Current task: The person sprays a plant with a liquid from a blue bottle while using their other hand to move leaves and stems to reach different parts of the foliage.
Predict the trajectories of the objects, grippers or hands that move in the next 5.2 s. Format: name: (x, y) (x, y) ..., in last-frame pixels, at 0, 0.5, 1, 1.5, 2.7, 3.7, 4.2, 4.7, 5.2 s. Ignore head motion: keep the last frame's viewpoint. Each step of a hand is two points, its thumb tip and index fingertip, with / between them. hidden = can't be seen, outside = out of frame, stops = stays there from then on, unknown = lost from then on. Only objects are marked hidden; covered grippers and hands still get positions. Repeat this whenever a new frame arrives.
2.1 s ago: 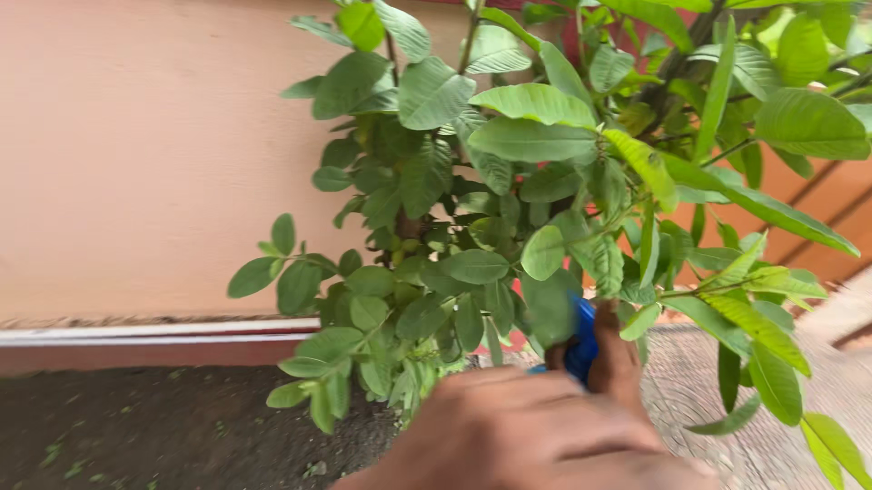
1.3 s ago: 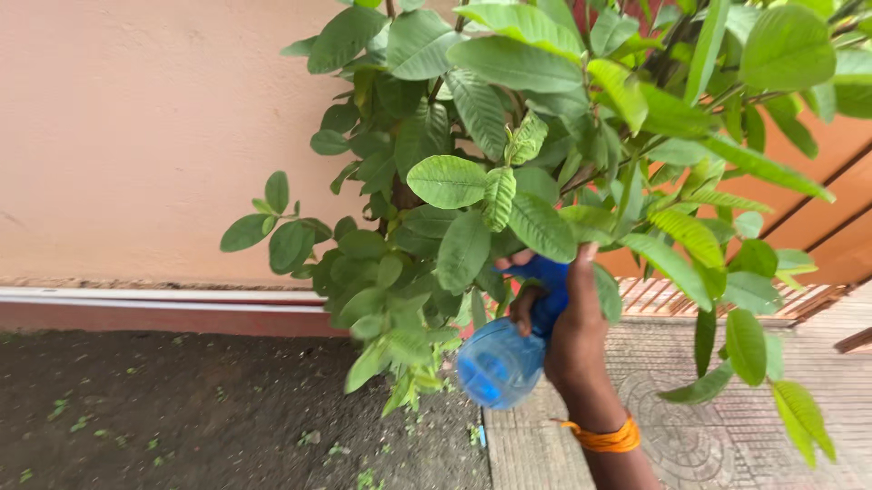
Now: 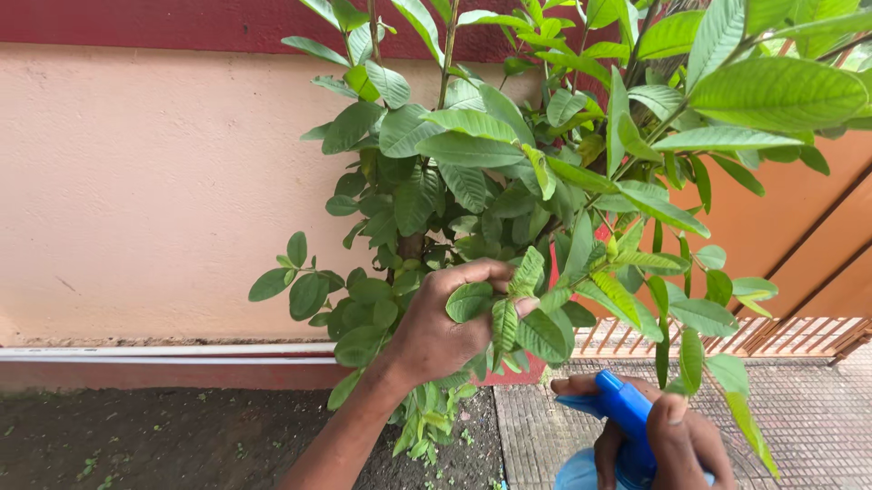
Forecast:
blue spray bottle: (616, 449) outside outside outside outside (521, 489) (518, 488) outside outside
left hand: (526, 311)/(521, 287) (482, 349)/(501, 296) (474, 313)/(489, 284) (509, 342)/(482, 262) (464, 355)/(450, 281) (398, 331)/(386, 279) (393, 324)/(403, 285) (397, 312)/(407, 280) (414, 358)/(430, 335)
right hand: (678, 402)/(599, 400) (617, 463)/(586, 453) (561, 472)/(568, 466) (574, 473)/(558, 488) (546, 474)/(531, 478) (503, 447)/(490, 456) (502, 446)/(496, 464) (503, 446)/(502, 472) (537, 439)/(526, 454)

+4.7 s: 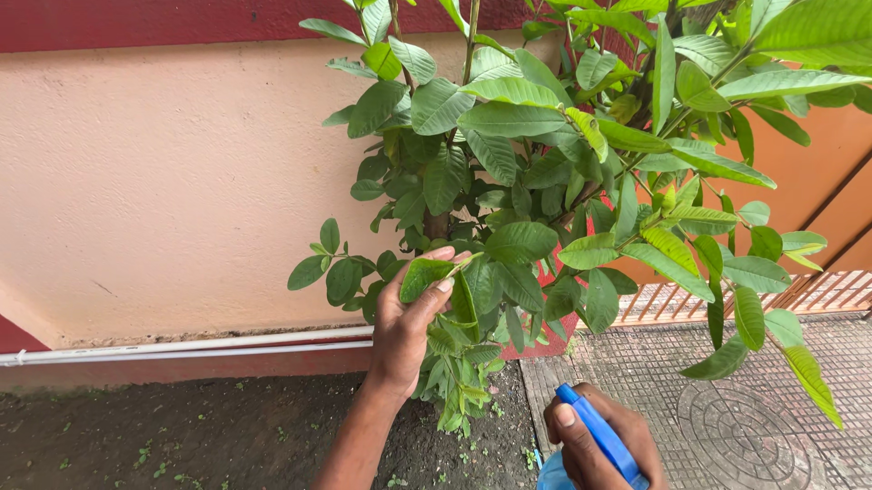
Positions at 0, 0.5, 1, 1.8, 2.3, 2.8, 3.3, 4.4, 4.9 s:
blue spray bottle: (582, 452) (596, 449) (594, 452) (593, 459) (588, 470) (580, 472) (575, 473) (587, 477) (595, 477)
left hand: (446, 284)/(452, 252) (468, 326)/(481, 303) (462, 336)/(533, 355) (511, 336)/(511, 287) (479, 307)/(478, 267) (491, 313)/(489, 275) (488, 312)/(488, 277) (447, 294)/(463, 271) (486, 312)/(490, 292)
right hand: (560, 407)/(559, 433) (595, 399)/(582, 415) (585, 399)/(568, 404) (590, 402)/(569, 407) (580, 413)/(562, 426) (568, 420)/(548, 414) (566, 418)/(548, 430) (568, 411)/(562, 441) (573, 428)/(561, 437)

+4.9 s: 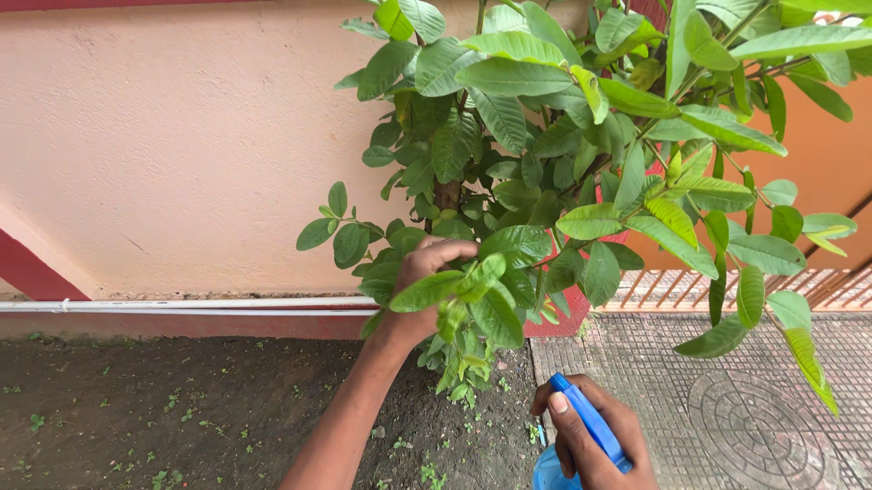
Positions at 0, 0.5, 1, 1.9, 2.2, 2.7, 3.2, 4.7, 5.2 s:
blue spray bottle: (572, 446) (569, 432) (558, 416) (555, 411) (557, 403) (548, 394) (542, 388) (542, 393) (529, 401)
left hand: (477, 282)/(482, 262) (492, 249)/(495, 244) (499, 264)/(502, 261) (486, 240)/(499, 238) (477, 222)/(496, 231) (425, 222)/(463, 247) (406, 224)/(456, 238) (443, 257)/(449, 220) (466, 269)/(462, 252)
right hand: (554, 399)/(544, 407) (546, 390)/(539, 394) (527, 372)/(527, 393) (527, 363)/(530, 398) (538, 355)/(524, 373) (527, 346)/(523, 376) (533, 336)/(523, 368) (523, 351)/(516, 374) (504, 363)/(512, 363)

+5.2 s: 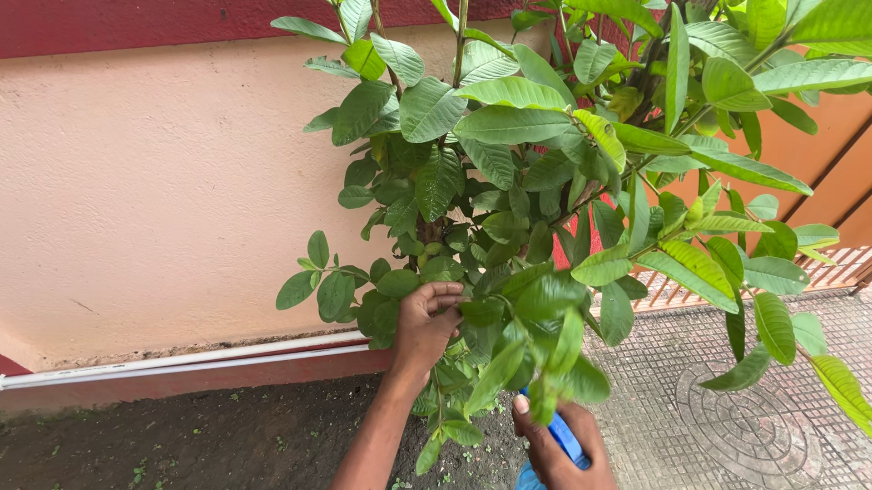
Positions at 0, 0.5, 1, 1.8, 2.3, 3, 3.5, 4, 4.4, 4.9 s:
blue spray bottle: (555, 449) (550, 435) (565, 420) (561, 420) (582, 425) (526, 439) (522, 450) (511, 444) (507, 443) (501, 442)
left hand: (469, 310)/(462, 290) (487, 329)/(460, 276) (507, 298)/(507, 288) (470, 291)/(466, 271) (473, 313)/(442, 267) (432, 385)/(422, 348) (427, 392)/(407, 346) (429, 407)/(396, 366) (417, 409)/(400, 382) (417, 389)/(407, 360)
right hand: (524, 410)/(530, 407) (516, 405)/(518, 419) (537, 400)/(532, 413) (531, 399)/(535, 427) (548, 402)/(553, 433) (489, 419)/(497, 418) (487, 432)/(497, 428) (477, 426)/(482, 426) (471, 426)/(482, 414) (463, 426)/(467, 436)

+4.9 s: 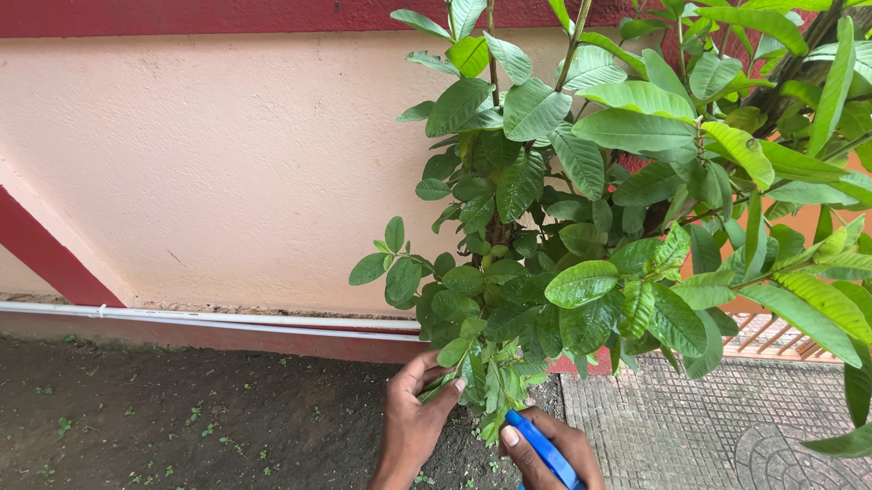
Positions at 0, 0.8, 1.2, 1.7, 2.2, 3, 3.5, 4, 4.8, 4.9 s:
blue spray bottle: (542, 453) (548, 456) (548, 461) (549, 458) (548, 446) (565, 458) (569, 458) (571, 469) stops
left hand: (464, 383)/(456, 353) (453, 368)/(451, 348) (447, 362)/(443, 346) (442, 356)/(447, 343) (428, 356)/(438, 342) (461, 359)/(457, 317) (488, 380)/(467, 325) (486, 367)/(467, 319) (489, 384)/(473, 306) (495, 377)/(483, 314)
right hand: (505, 429)/(507, 440) (512, 429)/(521, 437) (514, 442)/(527, 434) (513, 432)/(525, 430) (515, 422)/(526, 421) (526, 430)/(530, 451) (534, 424)/(537, 438) (529, 438)/(537, 459) (528, 445)/(530, 456) (529, 449)/(526, 455)

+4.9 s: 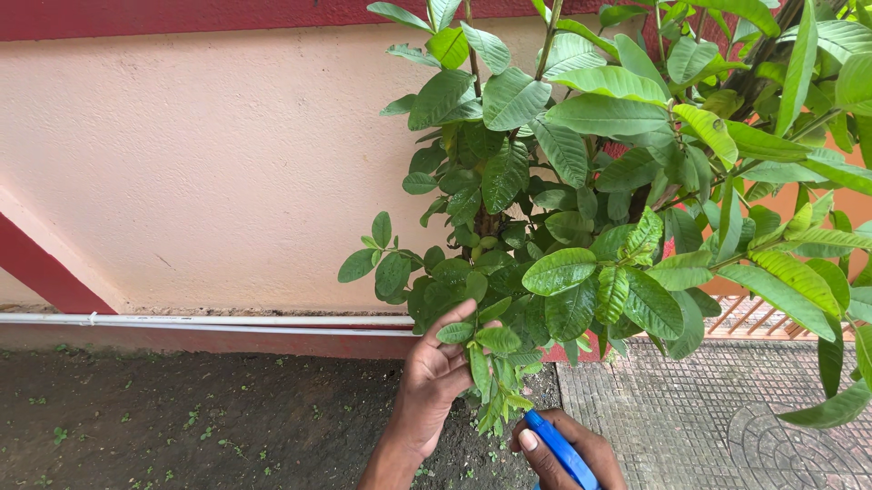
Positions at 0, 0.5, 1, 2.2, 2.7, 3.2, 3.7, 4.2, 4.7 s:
blue spray bottle: (560, 453) (552, 453) (564, 454) (553, 459) (481, 436) (413, 376) (417, 360) (435, 349) (442, 347)
left hand: (485, 367)/(472, 305) (457, 329)/(488, 326) (459, 350)/(483, 329) (413, 399)/(399, 367) (385, 331)/(383, 315) (372, 284)/(375, 262) (373, 276)/(386, 247) (381, 266)/(394, 253) (385, 272)/(391, 257)
right hand: (522, 436)/(520, 441) (513, 432)/(516, 441) (527, 430)/(532, 455) (522, 436)/(523, 441) (453, 426)/(460, 417) (389, 352)/(398, 360) (396, 334)/(407, 340) (411, 328)/(423, 331) (418, 322)/(424, 339)

